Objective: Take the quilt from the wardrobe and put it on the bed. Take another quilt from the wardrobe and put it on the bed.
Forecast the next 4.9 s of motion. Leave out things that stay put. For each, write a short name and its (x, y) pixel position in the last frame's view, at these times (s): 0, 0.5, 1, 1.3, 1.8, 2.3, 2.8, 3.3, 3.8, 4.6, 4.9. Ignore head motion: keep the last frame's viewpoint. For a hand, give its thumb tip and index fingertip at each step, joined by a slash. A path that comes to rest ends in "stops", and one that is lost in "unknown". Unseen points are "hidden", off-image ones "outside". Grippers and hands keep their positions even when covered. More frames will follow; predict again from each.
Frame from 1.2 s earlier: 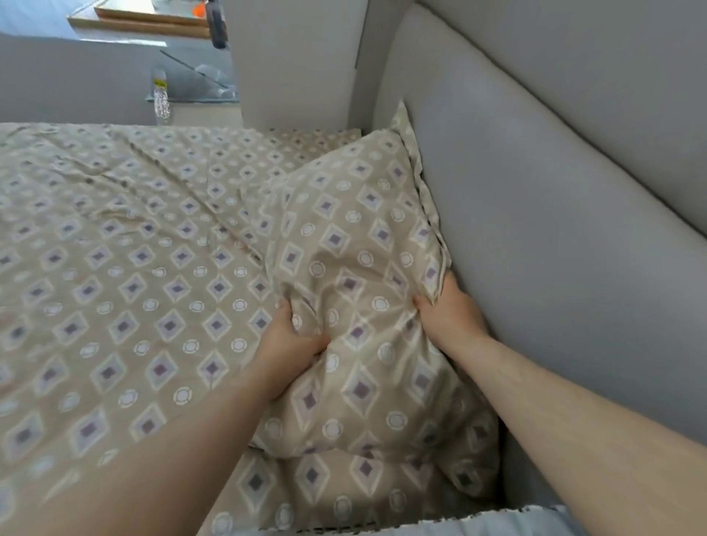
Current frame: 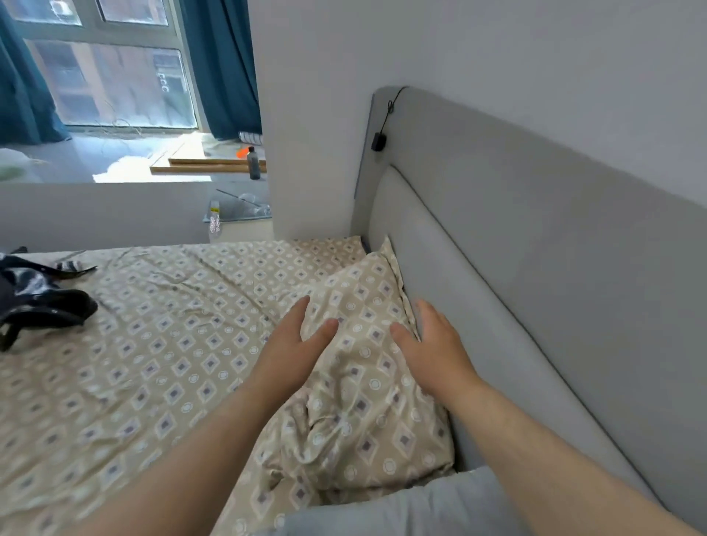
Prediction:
left hand: (332, 316)/(306, 289) (142, 177)/(225, 168) unknown

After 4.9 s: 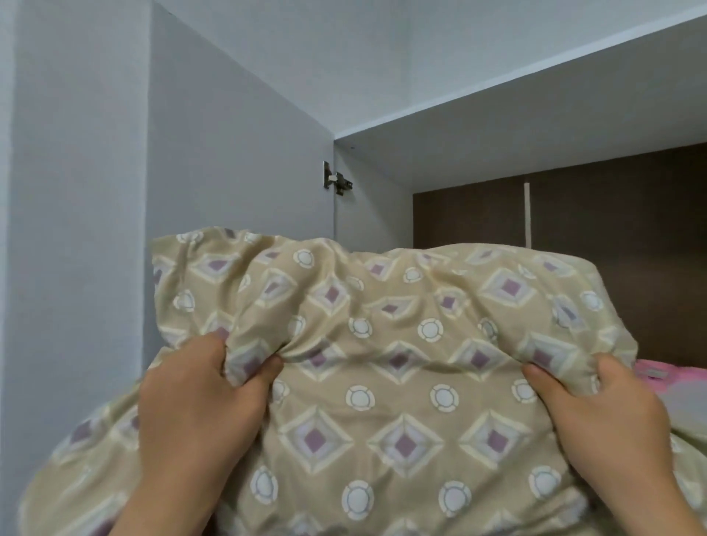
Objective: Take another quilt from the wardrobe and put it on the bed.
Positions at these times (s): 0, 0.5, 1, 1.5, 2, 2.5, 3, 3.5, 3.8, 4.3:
beige diamond-patterned quilt: (392, 392) outside hidden hidden hidden hidden hidden hidden hidden hidden
right hand: (523, 364)/(560, 384) outside unknown

